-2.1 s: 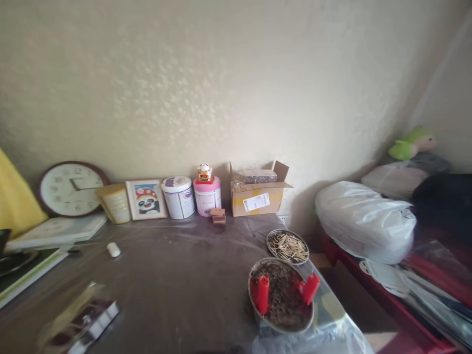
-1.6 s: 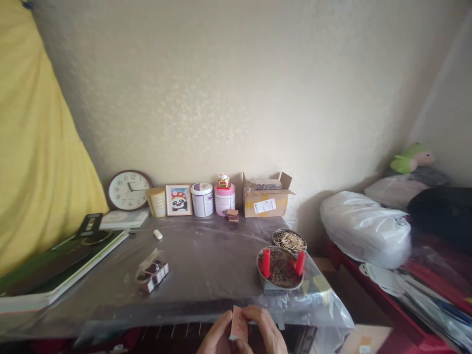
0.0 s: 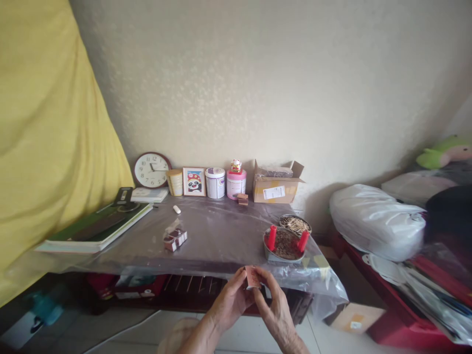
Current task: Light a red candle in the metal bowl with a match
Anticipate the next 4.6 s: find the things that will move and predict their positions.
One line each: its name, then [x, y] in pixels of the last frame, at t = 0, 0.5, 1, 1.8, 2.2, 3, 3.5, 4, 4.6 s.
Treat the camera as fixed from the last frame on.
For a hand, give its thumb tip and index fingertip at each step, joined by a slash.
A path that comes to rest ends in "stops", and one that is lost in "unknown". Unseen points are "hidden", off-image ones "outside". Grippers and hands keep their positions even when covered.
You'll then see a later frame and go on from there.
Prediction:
small brown matchbox: [252, 278] [254, 279] [250, 288] [249, 303] [248, 303] [247, 303] [246, 299] [246, 295] [253, 295]
left hand: [246, 271]/[254, 271] [248, 275]/[256, 268] [246, 275]/[257, 277] [250, 288]/[255, 306] [249, 289]/[254, 307] [249, 288]/[256, 297] [246, 287]/[257, 284] [245, 282]/[256, 279] [247, 281]/[256, 273]
right hand: [257, 287]/[255, 270] [258, 287]/[256, 268] [263, 279]/[258, 279] [261, 299]/[260, 306] [260, 300]/[260, 309] [263, 299]/[262, 306] [267, 291]/[260, 293] [268, 285]/[264, 289] [267, 279]/[267, 285]

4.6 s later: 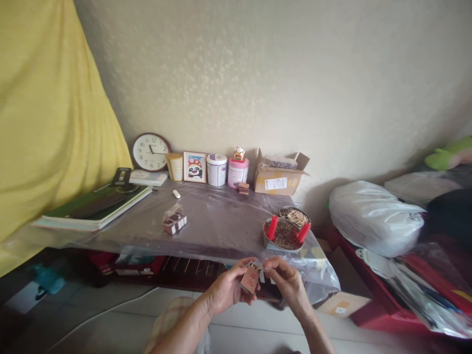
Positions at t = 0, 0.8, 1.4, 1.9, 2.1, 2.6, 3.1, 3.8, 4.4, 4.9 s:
small brown matchbox: [251, 279] [249, 268] [255, 263] [250, 261] [252, 262] [252, 264] [252, 262] [246, 264] [246, 264] [224, 271]
wooden match: [264, 267] hidden hidden [262, 258] [262, 258] [260, 261] [258, 259] [259, 259] [277, 254] [297, 238]
left hand: [246, 266]/[255, 260] [242, 258]/[250, 253] [249, 269]/[252, 253] [246, 264]/[250, 256] [248, 266]/[252, 256] [250, 265]/[251, 258] [249, 264]/[250, 257] [246, 261]/[248, 260] [242, 262]/[244, 260] [217, 269]/[220, 268]
right hand: [266, 266]/[266, 271] [254, 281]/[258, 255] [259, 274]/[260, 258] [271, 263]/[269, 256] [270, 264]/[268, 259] [266, 266]/[264, 260] [265, 267]/[261, 263] [266, 266]/[262, 262] [280, 258]/[276, 254] [305, 244]/[301, 245]

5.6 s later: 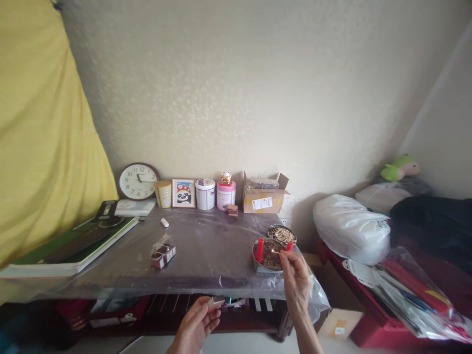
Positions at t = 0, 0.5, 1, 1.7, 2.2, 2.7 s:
wooden match: [277, 252] [271, 247] [270, 241] [268, 240] stops
right hand: [283, 257]/[281, 257] [277, 251]/[275, 250] [275, 244]/[275, 243] [273, 243]/[274, 243] stops

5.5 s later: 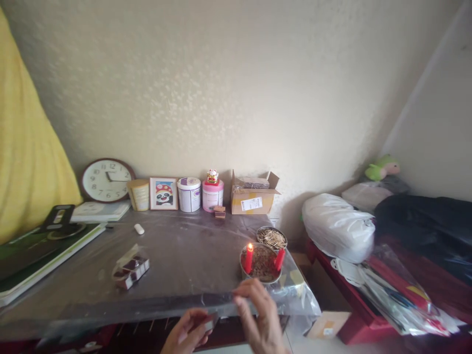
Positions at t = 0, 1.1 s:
small brown matchbox: [204, 325] [214, 314]
left hand: [209, 318]/[208, 314] [214, 316]/[216, 303]
right hand: [244, 298]/[239, 294] [217, 329]/[217, 316]

